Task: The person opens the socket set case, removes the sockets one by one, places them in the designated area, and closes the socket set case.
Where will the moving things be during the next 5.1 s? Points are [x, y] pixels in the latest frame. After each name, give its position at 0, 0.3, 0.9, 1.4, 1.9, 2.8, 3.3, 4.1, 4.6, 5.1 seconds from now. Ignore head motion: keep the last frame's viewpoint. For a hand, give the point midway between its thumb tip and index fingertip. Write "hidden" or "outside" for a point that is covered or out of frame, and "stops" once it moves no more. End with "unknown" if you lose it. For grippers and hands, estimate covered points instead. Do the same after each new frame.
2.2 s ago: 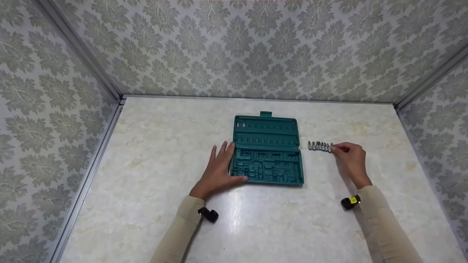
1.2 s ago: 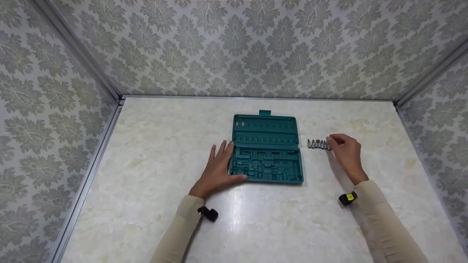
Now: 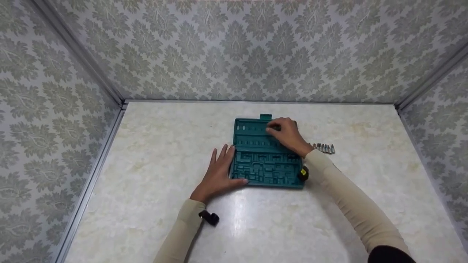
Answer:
small silver bit socket: [244, 128] [244, 128] [244, 128] [244, 129] [244, 128] [246, 121] [263, 122] [287, 132] [306, 140] [326, 142]
right hand: [262, 126] [252, 126] [241, 126] [240, 125] [240, 124] [242, 121] [259, 122] [282, 132] [300, 138] [320, 140]

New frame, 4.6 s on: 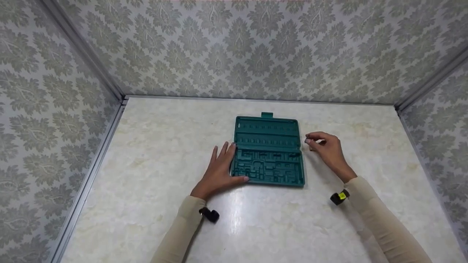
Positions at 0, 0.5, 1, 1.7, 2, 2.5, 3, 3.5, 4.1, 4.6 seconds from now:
small silver bit socket: [307, 139] [327, 141] [337, 146] stops
right hand: [301, 137] [321, 139] [332, 143] [332, 145] [331, 144] [332, 144] [314, 136] [291, 132] [266, 126] [247, 123]

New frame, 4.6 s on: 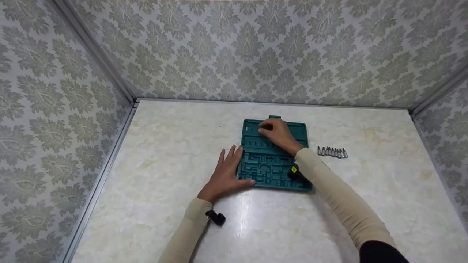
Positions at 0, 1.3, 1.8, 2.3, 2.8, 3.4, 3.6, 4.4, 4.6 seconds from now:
small silver bit socket: [246, 129] [246, 128] [246, 126] [247, 121] [265, 125] [298, 136] [312, 140] [345, 146] [348, 148]
right hand: [255, 126] [242, 125] [242, 125] [244, 121] [260, 124] [295, 133] [307, 136] [340, 143] [343, 145]

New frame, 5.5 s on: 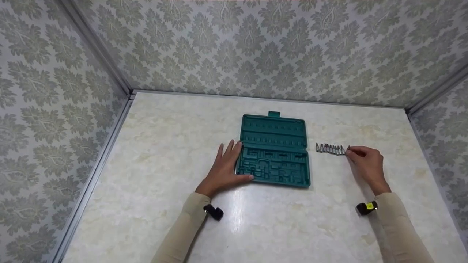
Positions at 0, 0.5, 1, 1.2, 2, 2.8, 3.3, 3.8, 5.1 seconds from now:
teal plastic socket set case: [274, 150] [274, 150] [274, 150] [274, 150] [274, 150] [274, 151] [274, 149] [275, 149] [274, 161]
right hand: [342, 148] [341, 147] [336, 138] [326, 136] [303, 124] [298, 121] [303, 116] [308, 116] [312, 145]

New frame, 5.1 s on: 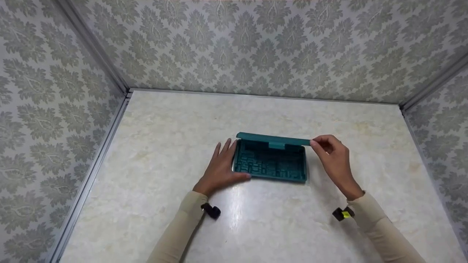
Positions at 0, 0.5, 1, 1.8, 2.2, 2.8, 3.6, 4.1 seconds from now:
left hand: [240, 156] [240, 156] [236, 153] [237, 147] stops
right hand: [308, 141] [306, 151] [304, 154] [304, 155] [302, 157] [299, 159] stops

